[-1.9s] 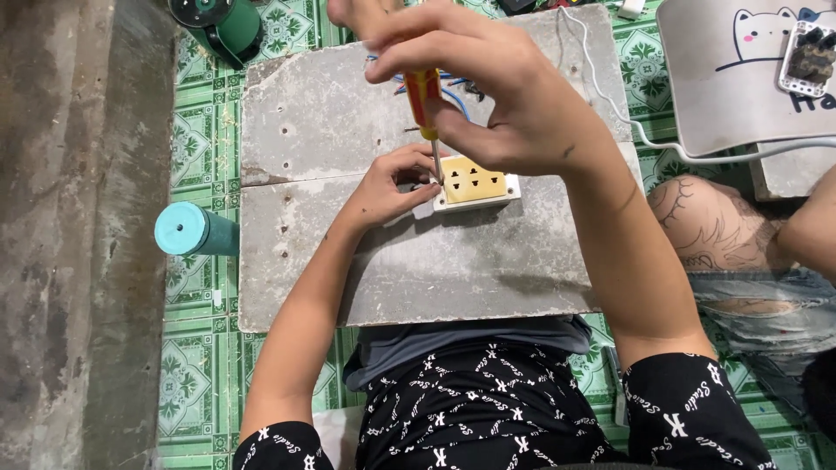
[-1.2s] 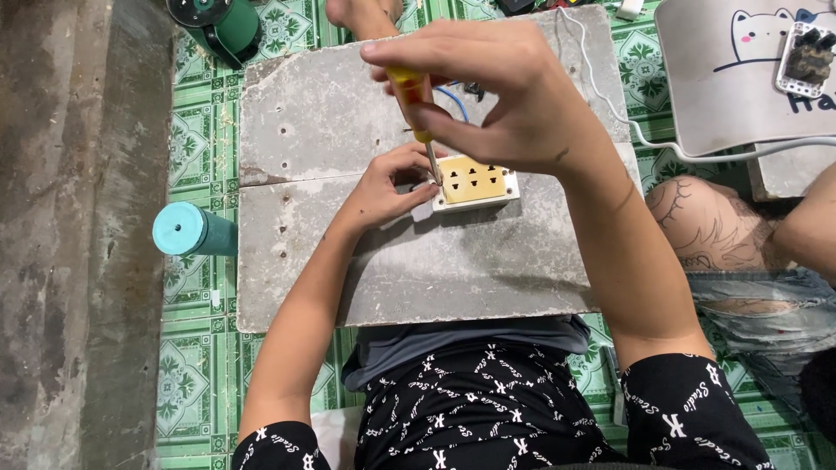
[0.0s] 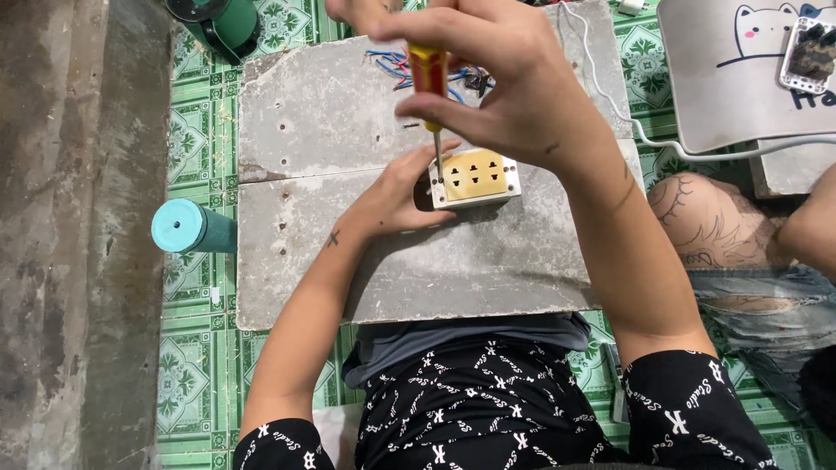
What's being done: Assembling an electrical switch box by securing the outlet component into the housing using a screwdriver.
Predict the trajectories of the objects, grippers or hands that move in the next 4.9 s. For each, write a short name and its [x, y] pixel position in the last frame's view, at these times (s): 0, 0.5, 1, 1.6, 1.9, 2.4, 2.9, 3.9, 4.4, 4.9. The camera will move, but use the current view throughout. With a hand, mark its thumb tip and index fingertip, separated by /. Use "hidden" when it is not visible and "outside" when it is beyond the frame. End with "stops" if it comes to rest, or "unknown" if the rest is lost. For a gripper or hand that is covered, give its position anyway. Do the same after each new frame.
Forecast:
red and yellow screwdriver: [428, 91] [427, 96] [424, 92] [430, 90] [421, 84] [428, 97] [408, 98] [426, 96] [413, 101] [429, 92]
left hand: [455, 215]/[457, 142] [454, 209]/[453, 147] [453, 210]/[453, 148] [452, 168]/[439, 154] [440, 171]/[446, 135] [449, 172]/[439, 136] [443, 171]/[435, 140] [436, 172]/[400, 115] [448, 171]/[401, 118] [454, 210]/[437, 124]
right hand: [386, 106]/[379, 38] [389, 103]/[373, 42] [421, 63]/[389, 8] [399, 78]/[376, 36] [403, 85]/[372, 37] [389, 105]/[375, 71] [385, 114]/[363, 53] [388, 108]/[363, 64] [380, 124]/[360, 56] [418, 81]/[363, 8]

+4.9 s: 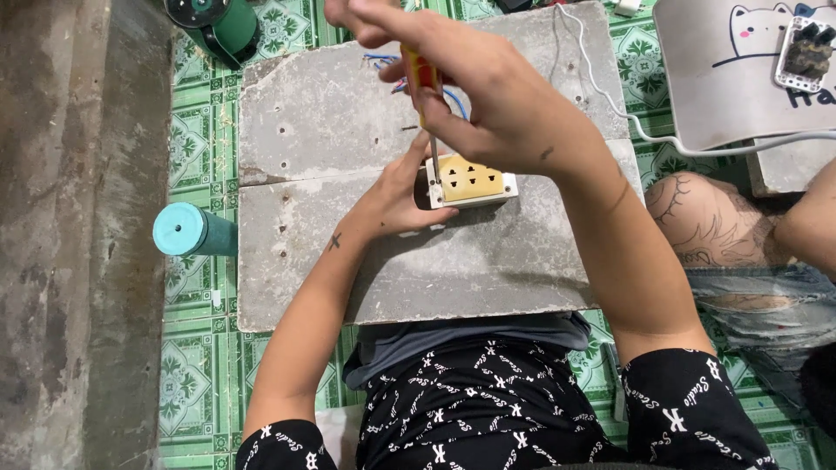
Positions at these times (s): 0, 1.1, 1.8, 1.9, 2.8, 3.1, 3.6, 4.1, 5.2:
red and yellow screwdriver: [425, 94] [409, 101] [422, 101] [419, 102] [426, 117] [447, 123] [428, 105] [479, 70] [473, 109]
small dark screw: [409, 128] [409, 128] [409, 128] [409, 128] [409, 128] [409, 128] [409, 128] [409, 128] [467, 117]
left hand: [453, 211]/[435, 125] [448, 211]/[444, 149] [448, 209]/[439, 134] [451, 210]/[440, 123] [449, 213]/[437, 158] [452, 212]/[437, 123] [450, 212]/[445, 151] [451, 217]/[451, 154] [470, 123]/[459, 108]
right hand: [414, 83]/[359, 12] [407, 91]/[351, 36] [378, 120]/[361, 43] [379, 118]/[355, 42] [395, 144]/[368, 70] [390, 108]/[380, 85] [397, 120]/[367, 64] [435, 79]/[432, 4] [470, 122]/[467, 115]

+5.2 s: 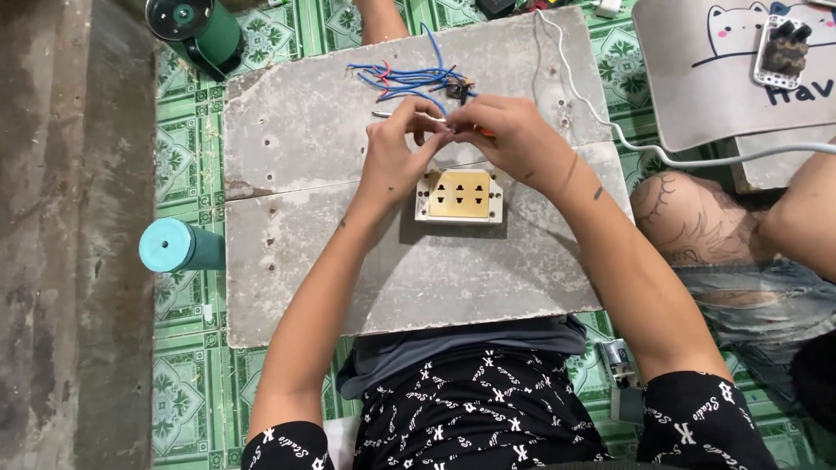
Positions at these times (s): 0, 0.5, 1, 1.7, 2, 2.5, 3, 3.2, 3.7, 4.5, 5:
red and yellow screwdriver: [435, 120] [435, 120] [435, 120] [435, 120] [435, 120] [435, 120] [458, 122] [467, 82] [484, 68] [486, 89] [496, 100]
white switch box with yellow outlet: [458, 197] [457, 196] [444, 176] [444, 176] [444, 174] [439, 172] [432, 179] [433, 179] [447, 185] stops
small dark screw: [448, 128] [459, 138] [471, 149] [475, 168] [476, 171] [468, 169] [468, 169] [468, 169] hidden hidden hidden
left hand: [453, 132]/[441, 118] [452, 228]/[455, 165] [433, 195]/[430, 140] [434, 200]/[435, 146] [438, 201]/[435, 146] [436, 204]/[430, 143] [428, 209]/[426, 152] [425, 210]/[427, 151] [472, 145]/[477, 106] [480, 169]/[485, 153] [483, 170]/[481, 167]
right hand: [453, 131]/[449, 125] [466, 133]/[462, 126] [478, 149]/[475, 148] [485, 169]/[482, 162] [483, 171]/[480, 165] [480, 160]/[469, 149] [486, 132]/[488, 123] [482, 78]/[488, 63] [469, 4]/[482, 11] [475, 44]/[482, 46] [504, 64]/[480, 34]

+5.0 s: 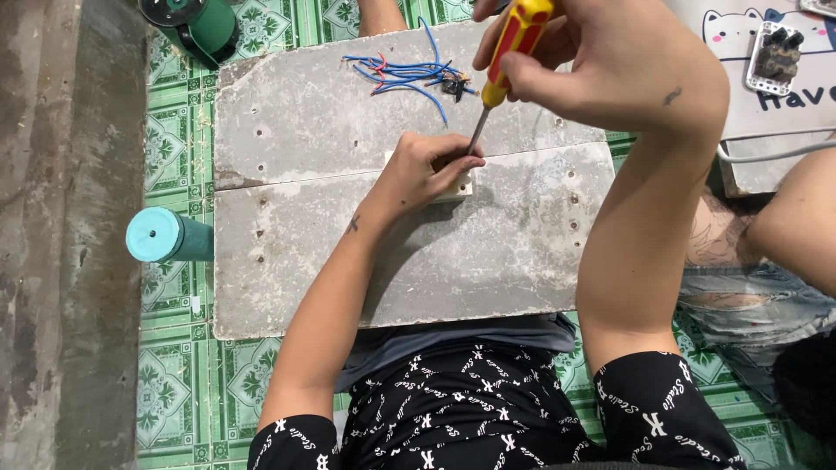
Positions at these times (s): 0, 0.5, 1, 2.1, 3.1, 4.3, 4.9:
red and yellow screwdriver: [500, 78] [490, 71] [481, 71] [469, 79] [478, 87] stops
left hand: [481, 164]/[479, 161] [470, 158]/[485, 146] [473, 163]/[481, 148] [474, 165]/[487, 127] [474, 167]/[478, 141] [470, 158]/[485, 111] [478, 171]/[479, 123]
right hand: [506, 54]/[483, 23] [505, 35]/[490, 23] [489, 30]/[482, 20] [459, 46]/[455, 8] [452, 58]/[446, 12] [470, 54]/[422, 25] [454, 74]/[441, 21]

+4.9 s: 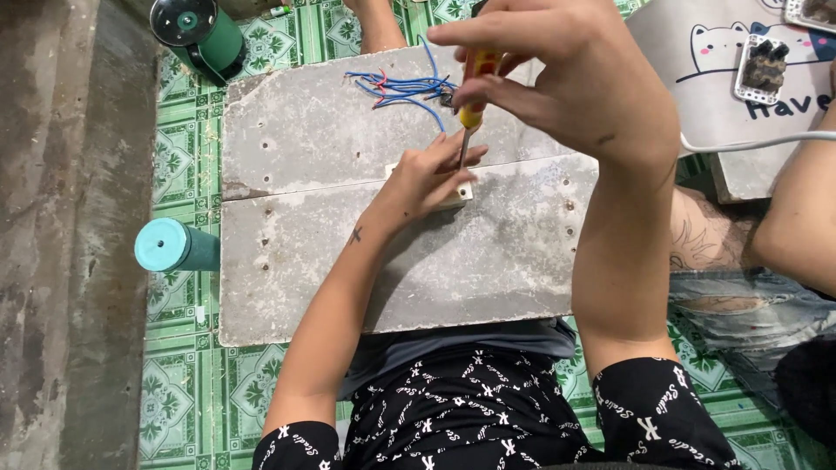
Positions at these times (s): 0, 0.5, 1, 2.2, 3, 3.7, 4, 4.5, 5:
red and yellow screwdriver: [473, 104] [469, 109] [492, 105] [458, 108] [425, 116] [458, 106] [458, 102] [453, 95] [484, 87]
left hand: [476, 181]/[476, 134] [465, 171]/[469, 116] [468, 175]/[477, 112] [475, 176]/[471, 123] [462, 171]/[479, 142] [475, 168]/[482, 155] [463, 161]/[466, 166] [461, 164]/[486, 137] [469, 162]/[489, 143]
right hand: [450, 88]/[436, 41] [441, 74]/[406, 53] [479, 69]/[455, 68] [421, 105]/[413, 53] [428, 99]/[377, 54] [422, 110]/[425, 82] [450, 98]/[409, 65] [468, 74]/[423, 43] [471, 80]/[437, 58]

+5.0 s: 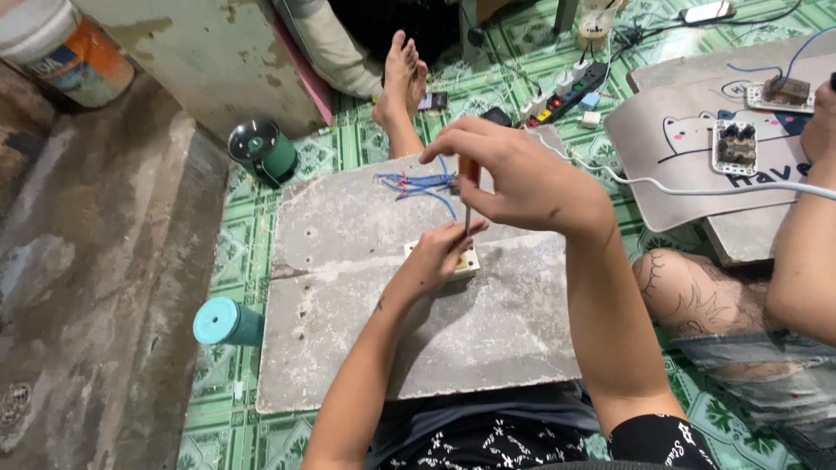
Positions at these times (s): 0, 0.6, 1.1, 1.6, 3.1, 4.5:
red and yellow screwdriver: [469, 183] [455, 188] [458, 188] [461, 187] [460, 191] [480, 165]
white switch box with yellow outlet: [449, 260] [452, 263] [452, 263] [450, 261] [451, 262] [440, 242]
left hand: [475, 238]/[490, 222] [468, 238]/[484, 217] [474, 249]/[483, 220] [472, 242]/[486, 218] [472, 246]/[485, 228] [345, 314]/[372, 266]
right hand: [459, 178]/[433, 166] [448, 175]/[419, 140] [445, 177]/[428, 141] [453, 172]/[432, 141] [449, 181]/[433, 142] [505, 160]/[521, 136]

